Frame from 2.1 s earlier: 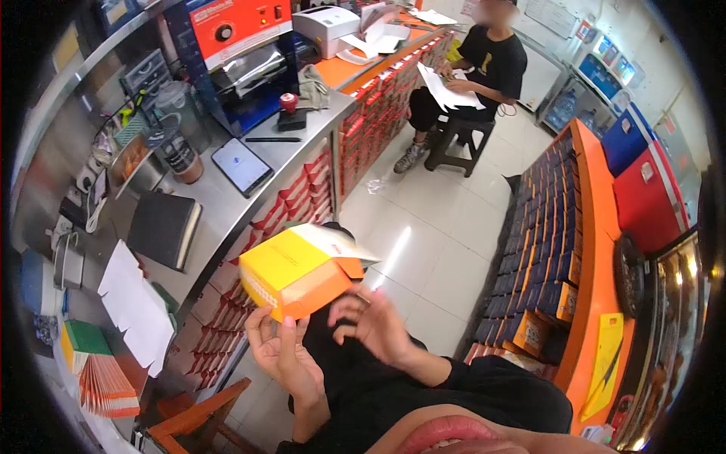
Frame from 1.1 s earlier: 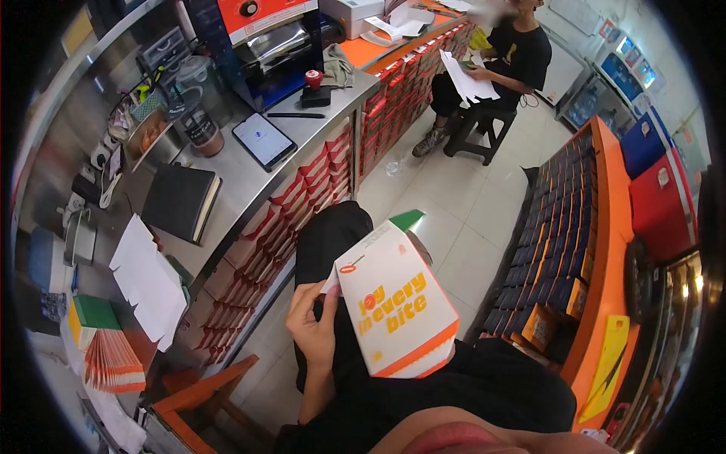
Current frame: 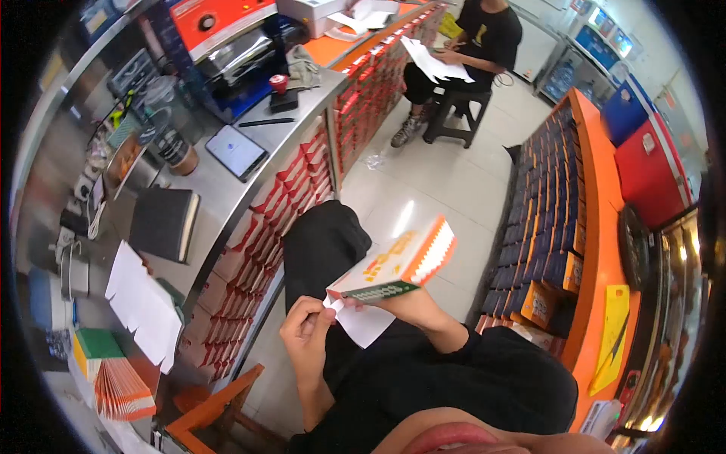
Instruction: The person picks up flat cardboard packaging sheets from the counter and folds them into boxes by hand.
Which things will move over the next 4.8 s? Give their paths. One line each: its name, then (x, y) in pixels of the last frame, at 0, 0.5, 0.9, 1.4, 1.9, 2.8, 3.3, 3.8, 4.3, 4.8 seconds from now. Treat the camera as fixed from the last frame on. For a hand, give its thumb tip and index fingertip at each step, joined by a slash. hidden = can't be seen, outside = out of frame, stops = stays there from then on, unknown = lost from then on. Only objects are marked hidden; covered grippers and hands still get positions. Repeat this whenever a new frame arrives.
printed yellow, green and orange cardboard box: (388, 272) (375, 287) (279, 290) (250, 293) (283, 290) (287, 292) (289, 303) stops
left hand: (330, 307)/(327, 313) (340, 294)/(330, 287) (265, 293)/(254, 291) (271, 298)/(271, 296) (296, 285)/(288, 279) (297, 288)/(291, 277) (298, 291)/(296, 279) (302, 293)/(296, 280) stops
right hand: (357, 300)/(351, 283) (353, 302)/(354, 283) (330, 287)/(339, 240) (326, 311)/(281, 289) (329, 290)/(315, 257) (324, 284)/(315, 250) (321, 288)/(317, 248) (322, 286)/(319, 251) (318, 290)/(321, 246) (313, 299)/(313, 259)

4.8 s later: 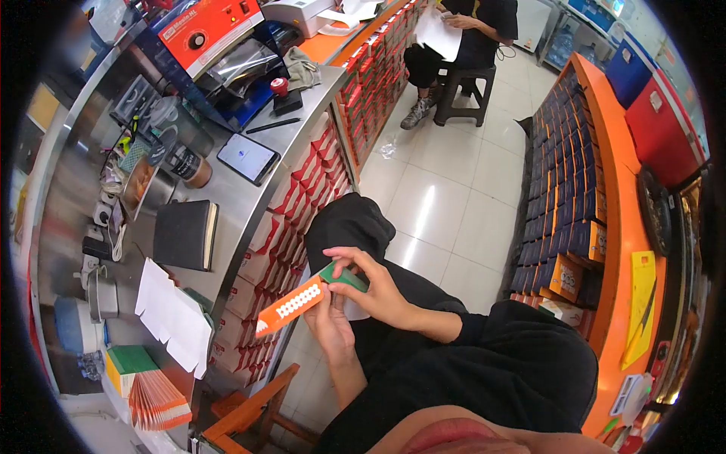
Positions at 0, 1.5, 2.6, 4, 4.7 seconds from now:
printed yellow, green and orange cardboard box: (311, 293) (354, 338) (87, 394) (129, 370) (129, 368)
left hand: (324, 289)/(318, 278) (283, 329)/(305, 321) (124, 452)/(115, 446) (128, 372)/(113, 370) (146, 377)/(128, 389)
right hand: (335, 290)/(331, 250) (334, 312)/(319, 272) (105, 388)/(103, 375) (176, 427)/(165, 419) (312, 347)/(303, 353)

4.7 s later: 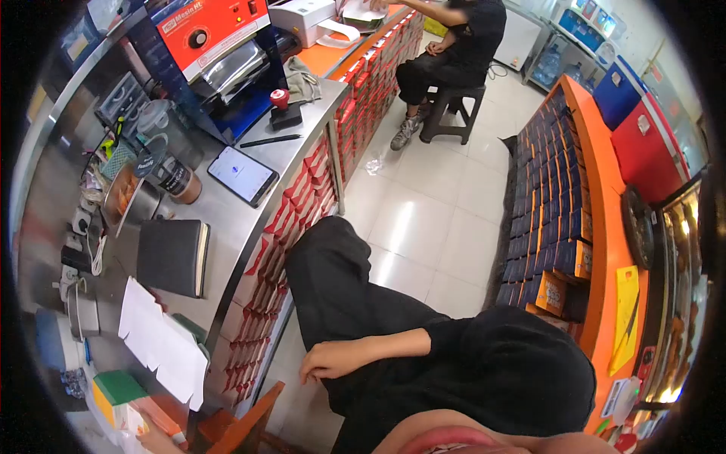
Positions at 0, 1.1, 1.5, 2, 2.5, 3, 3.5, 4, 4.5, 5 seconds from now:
printed cardboard box sheet with white back: (162, 342) (162, 342) (154, 330) (154, 331) (161, 345) (252, 370) (329, 300) (349, 270) (368, 285) (351, 309)
left hand: (137, 406)/(118, 417) (205, 372)/(185, 346) (185, 364)/(181, 362) (189, 380)/(185, 367) (161, 387)/(150, 383) (373, 366)/(357, 353) (322, 356)/(315, 348) (337, 366)/(327, 365) (375, 373)/(358, 368) (341, 363)/(328, 358)
right hand: (316, 377)/(307, 382) (353, 367)/(341, 368) (361, 356)/(348, 356) (359, 360)/(348, 360) (358, 357)/(347, 358) (347, 355)/(306, 332) (358, 368)/(379, 315) (391, 343)/(396, 344) (371, 354)/(383, 353) (360, 334)/(358, 303)

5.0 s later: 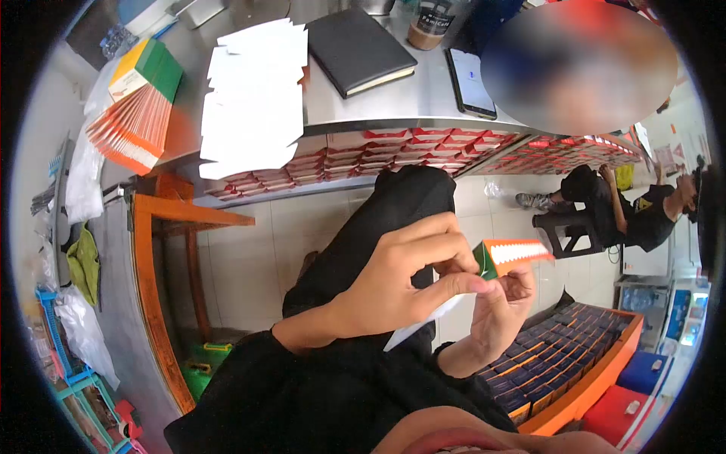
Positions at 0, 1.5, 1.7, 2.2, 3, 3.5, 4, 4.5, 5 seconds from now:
printed cardboard box sheet with white back: (499, 261) (514, 252) (518, 262) (514, 263) (514, 247) (517, 264) (517, 266) (509, 257) (503, 265)
left hand: (480, 290)/(470, 274) (456, 256)/(449, 238) (462, 256)/(457, 238) (451, 257)/(453, 234) (461, 257)/(464, 244) (463, 263)/(466, 255) (450, 259)/(451, 242) (453, 256)/(445, 241) (438, 263)/(443, 254)
right hand: (479, 284)/(507, 263) (451, 262)/(465, 238) (453, 260)/(468, 240) (461, 258)/(469, 247) (459, 250)/(471, 225) (466, 259)/(476, 243) (464, 263)/(468, 250) (460, 257)/(463, 242) (455, 261)/(460, 245)

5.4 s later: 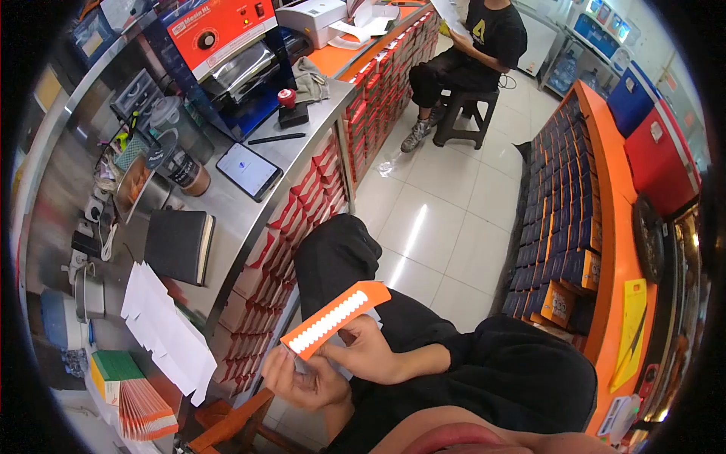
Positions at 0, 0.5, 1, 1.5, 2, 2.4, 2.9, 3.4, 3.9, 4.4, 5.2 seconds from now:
printed cardboard box sheet with white back: (332, 321) (337, 311) (323, 305) (300, 330) (303, 317) (299, 316) (305, 326) (306, 331) (296, 345) (265, 323) (252, 354)
left hand: (298, 352)/(288, 352) (304, 345)/(295, 347) (287, 341)/(276, 339) (250, 331)/(234, 330) (301, 331)/(289, 321) (323, 322)/(313, 314) (329, 327)/(321, 321) (324, 329)/(314, 319) (322, 342)/(302, 334) (286, 304)/(272, 297) (264, 359)/(238, 355)
right hand: (313, 349)/(305, 333) (315, 340)/(306, 327) (304, 338)/(296, 316) (328, 330)/(298, 279) (336, 336)/(314, 304) (346, 316)/(327, 299) (350, 304)/(362, 248) (346, 329)/(361, 255) (344, 344)/(356, 281) (312, 299)/(322, 247) (319, 349)/(324, 336)

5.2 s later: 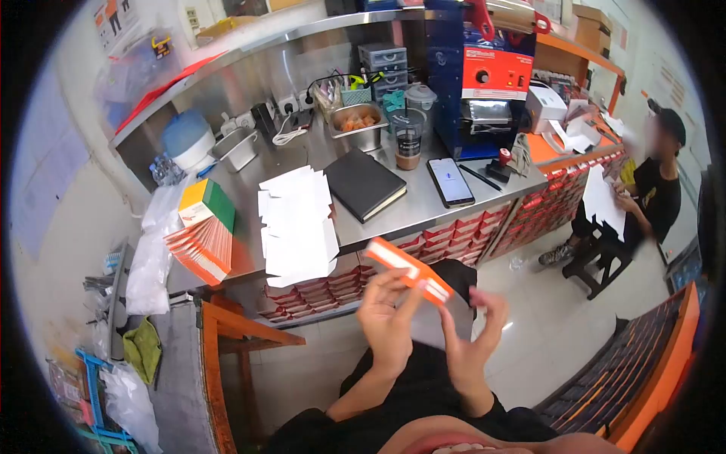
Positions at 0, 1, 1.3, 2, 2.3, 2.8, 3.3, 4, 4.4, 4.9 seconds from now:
printed cardboard box sheet with white back: (413, 278) (489, 287) (481, 298) (492, 278) (487, 273) (487, 272) (446, 272) (443, 278) (457, 280) (477, 298)
left hand: (421, 286)/(405, 271) (463, 330)/(478, 310) (465, 332)/(474, 329) (431, 311)/(425, 301) (433, 283)/(430, 281) (442, 278)/(442, 275) (423, 290)/(423, 285) (424, 301)/(422, 294) (435, 310)/(430, 307) (448, 302)/(442, 292)
right hand: (451, 310)/(472, 300) (487, 310)/(501, 295) (508, 318)/(513, 305) (474, 317)/(486, 312) (460, 300)/(472, 299) (459, 293)/(472, 298) (431, 291)/(447, 288) (442, 296)/(456, 293) (450, 310)/(453, 300) (447, 305)/(445, 297)

